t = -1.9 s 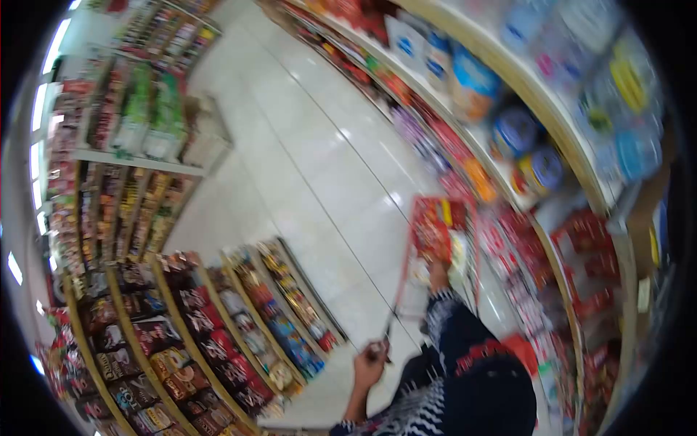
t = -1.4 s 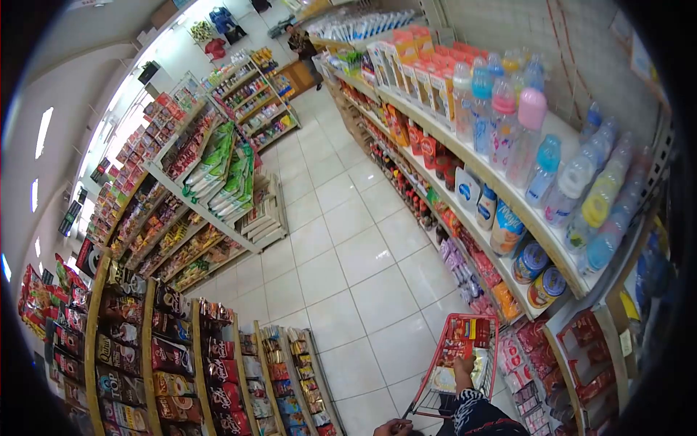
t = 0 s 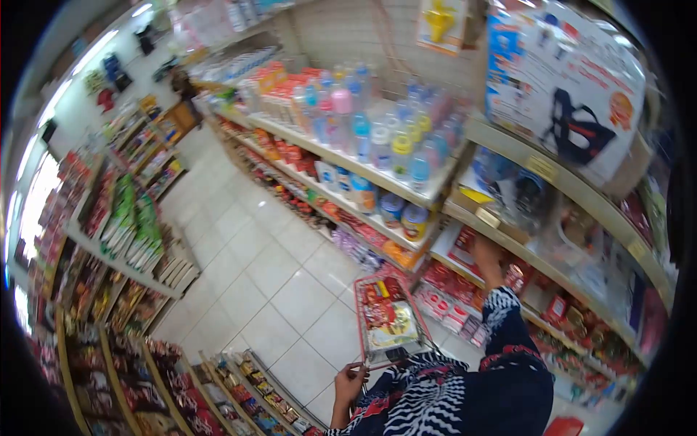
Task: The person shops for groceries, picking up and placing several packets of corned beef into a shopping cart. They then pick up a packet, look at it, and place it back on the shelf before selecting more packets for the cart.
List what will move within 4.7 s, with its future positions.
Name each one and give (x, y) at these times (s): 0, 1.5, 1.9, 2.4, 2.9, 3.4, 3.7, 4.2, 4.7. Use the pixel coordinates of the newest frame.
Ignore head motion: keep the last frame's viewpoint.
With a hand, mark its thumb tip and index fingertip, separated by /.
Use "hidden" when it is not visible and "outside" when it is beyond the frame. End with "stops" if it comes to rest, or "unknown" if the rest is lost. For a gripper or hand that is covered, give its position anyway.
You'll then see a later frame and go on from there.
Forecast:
red corned beef packet: (468, 244) (405, 319) (360, 352) (336, 367) (345, 355) (389, 330) (380, 314) stops
left hand: (364, 368)/(362, 365) (364, 360)/(355, 351) (357, 363)/(359, 358) (335, 370)/(338, 364) (342, 365)/(338, 353) (349, 365)/(345, 362) (340, 374)/(339, 377) (345, 371)/(344, 370) (359, 373)/(356, 368)
right hand: (476, 235)/(482, 225) (407, 321)/(415, 319) (358, 362)/(362, 350) (346, 383)/(345, 377) (353, 372)/(353, 365) (389, 336)/(388, 336) (382, 326)/(380, 326) (385, 324)/(387, 331) (385, 301)/(389, 298)

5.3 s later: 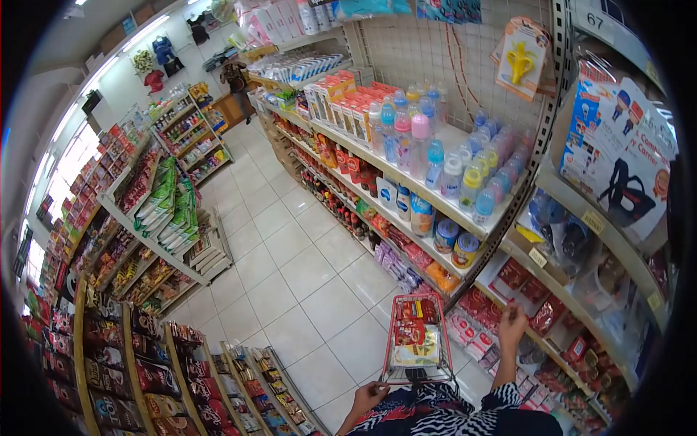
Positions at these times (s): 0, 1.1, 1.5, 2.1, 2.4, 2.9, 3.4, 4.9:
red corned beef packet: (512, 275) (510, 275) (510, 274) (515, 273) (482, 319) (434, 349) (416, 334) (411, 337)
left hand: (387, 389)/(385, 386) (381, 386)/(378, 382) (381, 386)/(379, 382) (380, 386)/(379, 382) (378, 384)/(377, 382) (375, 381)/(372, 382) (384, 388)/(381, 389) (387, 388)/(386, 387)
right hand: (508, 310)/(507, 308) (518, 275)/(525, 262) (516, 278)/(519, 267) (522, 278)/(527, 274) (488, 320)/(496, 316) (440, 347)/(443, 345) (424, 346)/(426, 345) (530, 294)/(533, 286)

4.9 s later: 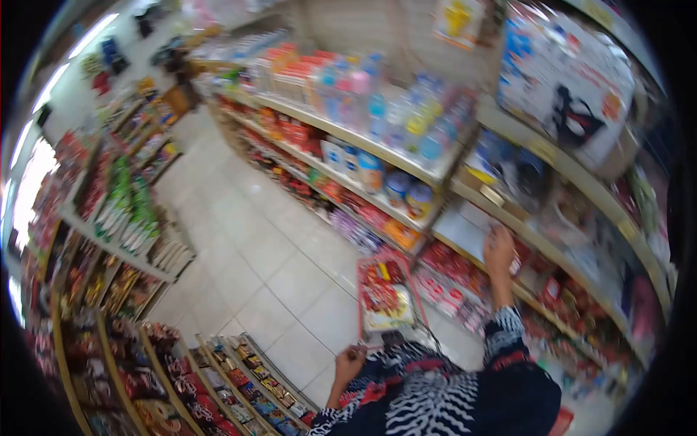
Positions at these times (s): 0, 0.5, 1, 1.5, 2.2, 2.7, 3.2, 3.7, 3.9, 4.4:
red corned beef packet: hidden hidden (475, 207) (471, 216) stops
right hand: (491, 235)/(493, 227) (486, 221)/(491, 215) (473, 215)/(482, 207) (461, 242)/(460, 235) (490, 226)/(497, 218) (490, 245)/(497, 227) (481, 256)/(482, 249) (475, 217)/(480, 209) (474, 220)/(482, 202) (471, 221)/(478, 210)

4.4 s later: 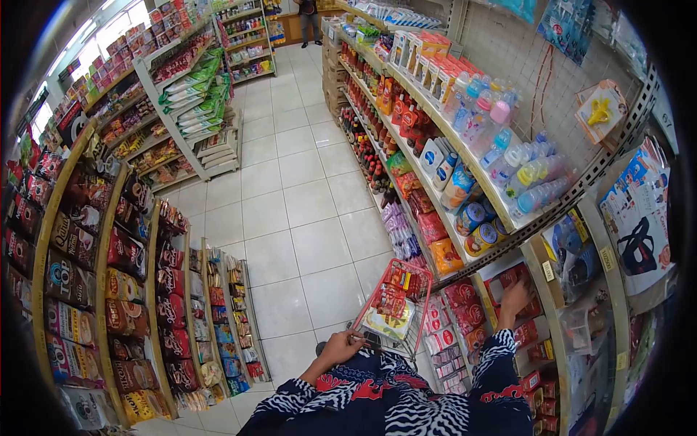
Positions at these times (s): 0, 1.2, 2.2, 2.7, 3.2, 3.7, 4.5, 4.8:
red corned beef packet: (523, 302) (378, 318) (365, 307) stops
left hand: (363, 342)/(360, 337) (365, 323)/(363, 316) (350, 317)/(349, 315) (356, 325)/(354, 326) stops
right hand: (514, 282)/(524, 277) (391, 315)/(399, 310) (377, 306)/(386, 302) (366, 318)/(367, 314) stops

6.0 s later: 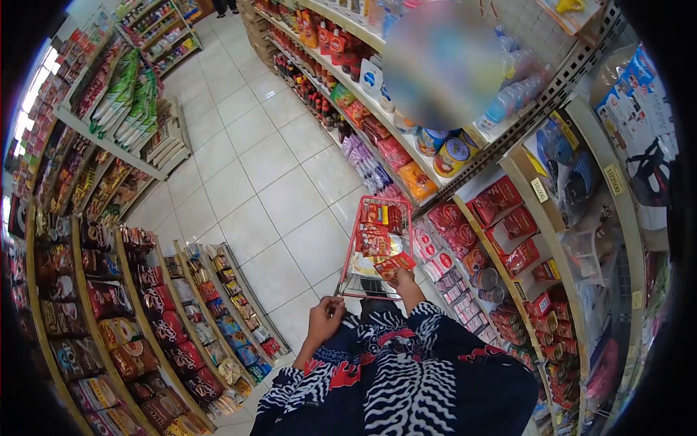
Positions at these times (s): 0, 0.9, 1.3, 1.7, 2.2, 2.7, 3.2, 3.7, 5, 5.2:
red corned beef packet: (394, 265) (374, 243) stops
right hand: (394, 269)/(393, 268) (382, 246)/(377, 248) (368, 272)/(373, 271) (459, 235)/(465, 235) (487, 215)/(495, 206) (507, 205)/(510, 201) (406, 315)/(407, 305) (434, 315)/(434, 313) (496, 250)/(499, 246) (524, 230)/(532, 224)

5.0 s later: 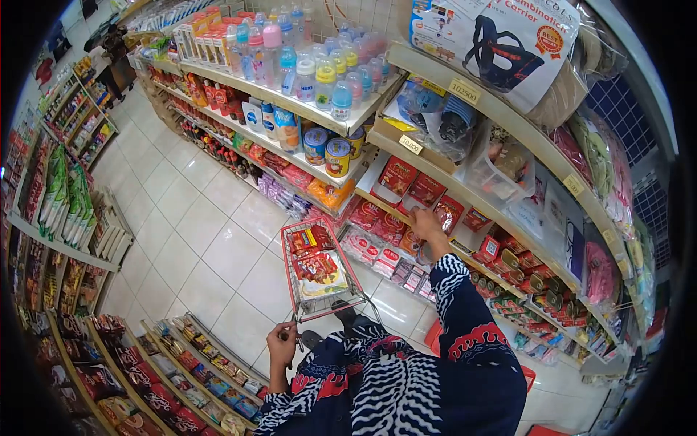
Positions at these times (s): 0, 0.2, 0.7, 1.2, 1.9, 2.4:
right hand: (413, 220)/(415, 215) (430, 190)/(436, 181) (428, 192)/(436, 176) (431, 189)/(436, 174) (428, 186)/(434, 178) (356, 318)/(359, 316)

